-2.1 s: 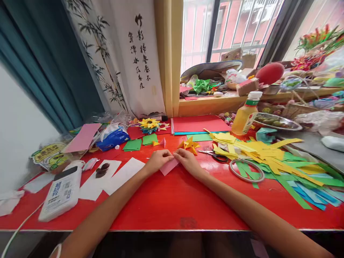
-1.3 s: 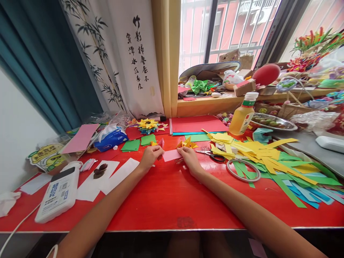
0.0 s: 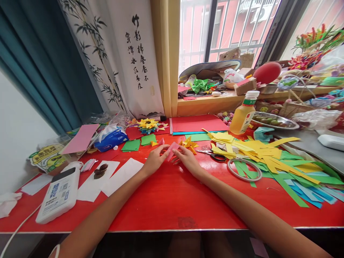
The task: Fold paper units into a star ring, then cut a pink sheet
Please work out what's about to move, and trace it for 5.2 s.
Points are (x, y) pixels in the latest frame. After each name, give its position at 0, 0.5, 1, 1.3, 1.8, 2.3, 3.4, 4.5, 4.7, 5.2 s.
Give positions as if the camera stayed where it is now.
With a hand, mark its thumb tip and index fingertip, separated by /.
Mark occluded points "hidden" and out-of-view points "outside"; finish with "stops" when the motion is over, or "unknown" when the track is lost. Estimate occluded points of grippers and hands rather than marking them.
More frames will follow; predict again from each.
small pink origami paper: (172, 151) (170, 153) (172, 155) (172, 156) (172, 158) (175, 160) (175, 159) (174, 164) (175, 163) (177, 158)
left hand: (170, 151)/(172, 147) (165, 148)/(165, 147) (167, 151)/(164, 152) (167, 151)/(164, 152) (166, 153)/(169, 151) (168, 159)/(174, 154) (170, 156)/(175, 154) (170, 154)/(171, 150) stops

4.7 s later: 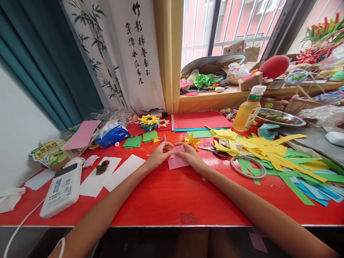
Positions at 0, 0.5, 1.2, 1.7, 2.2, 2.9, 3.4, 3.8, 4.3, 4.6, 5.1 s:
left hand: (173, 152)/(173, 147) (172, 152)/(173, 148) (173, 149)/(173, 152) (172, 148)/(171, 152) (172, 150)/(171, 153) (172, 153)/(169, 156) (174, 154)/(169, 156) (174, 155)/(169, 157) (172, 152)/(170, 155) stops
right hand: (176, 151)/(174, 146) (180, 148)/(178, 142) (179, 148)/(172, 145) (175, 150)/(169, 146) (175, 152)/(170, 148) (175, 151)/(170, 152) stops

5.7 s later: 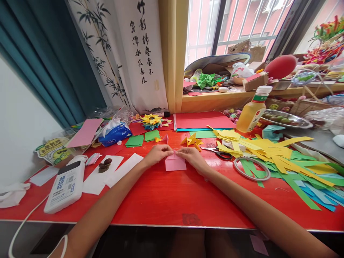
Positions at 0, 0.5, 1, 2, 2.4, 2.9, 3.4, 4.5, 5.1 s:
small pink origami paper: (175, 162) (174, 162) (174, 164) (175, 164) (178, 157) (180, 145) (178, 150) (174, 154) (176, 157)
left hand: (174, 152)/(173, 155) (173, 153)/(174, 154) (175, 152)/(174, 154) (174, 151)/(172, 154) (172, 147)/(171, 150) (172, 146)/(171, 148) (175, 149)/(173, 152) (171, 146)/(171, 150) (173, 148)/(174, 152)
right hand: (176, 151)/(176, 157) (176, 152)/(177, 158) (174, 154)/(177, 159) (176, 153)/(177, 159) (181, 147)/(181, 153) (181, 148)/(181, 140) (181, 147)/(179, 151) (179, 150)/(171, 145) (178, 151)/(173, 149)

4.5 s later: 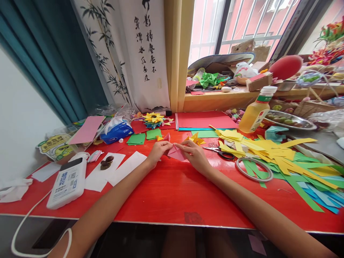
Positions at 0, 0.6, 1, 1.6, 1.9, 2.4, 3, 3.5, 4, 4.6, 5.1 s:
small pink origami paper: (177, 153) (178, 156) (179, 156) (178, 152) (180, 153) (180, 153) (181, 152) (180, 152) (183, 142) (180, 144) (179, 145)
left hand: (174, 144)/(174, 149) (176, 147)/(176, 151) (176, 147)/(176, 151) (175, 144)/(174, 150) (177, 147)/(177, 147) (176, 145)/(176, 145) (178, 148)/(178, 144) (176, 145)/(175, 146) (177, 148)/(176, 138) (177, 146)/(180, 143) (176, 147)/(180, 145)
right hand: (181, 149)/(174, 144) (181, 150)/(175, 147) (181, 149)/(175, 152) (183, 145)/(177, 143) (184, 146)/(181, 146) (184, 148)/(176, 144) (185, 148)/(177, 146) (183, 147)/(178, 140) (182, 146)/(181, 150) (181, 148)/(178, 149) (181, 148)/(177, 149)

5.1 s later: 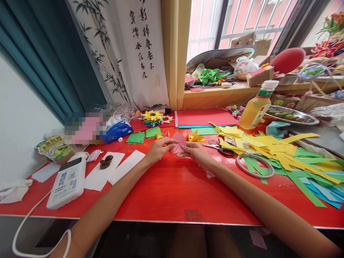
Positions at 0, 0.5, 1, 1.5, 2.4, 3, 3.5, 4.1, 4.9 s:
small pink origami paper: (178, 143) (178, 143) (179, 143) (180, 141) (178, 146) (179, 147) stops
right hand: (180, 146)/(177, 147) (180, 145)/(177, 147) (179, 146)/(177, 148) (181, 144)/(180, 149) (180, 144)/(179, 150) (184, 143)/(179, 140) (186, 142)/(180, 140) (184, 143)/(180, 143) (183, 143)/(178, 146)

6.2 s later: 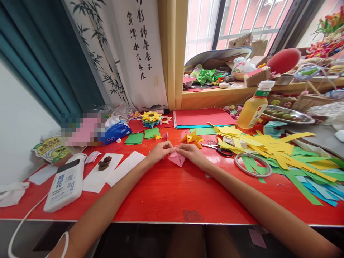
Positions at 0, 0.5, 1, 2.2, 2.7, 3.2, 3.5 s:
small pink origami paper: (178, 158) (179, 155) (181, 152) (174, 145) (169, 149) (174, 151) (177, 145)
left hand: (177, 149)/(172, 152) (177, 149)/(173, 153) (178, 148)/(176, 146) (169, 141)/(171, 142) (169, 142)/(173, 140) (173, 146)/(175, 147) (174, 147)/(174, 142)
right hand: (176, 149)/(177, 154) (178, 147)/(179, 152) (181, 144)/(180, 148) (182, 145)/(180, 146) (178, 146)/(177, 145) (178, 146)/(179, 147) (181, 143)/(182, 146)

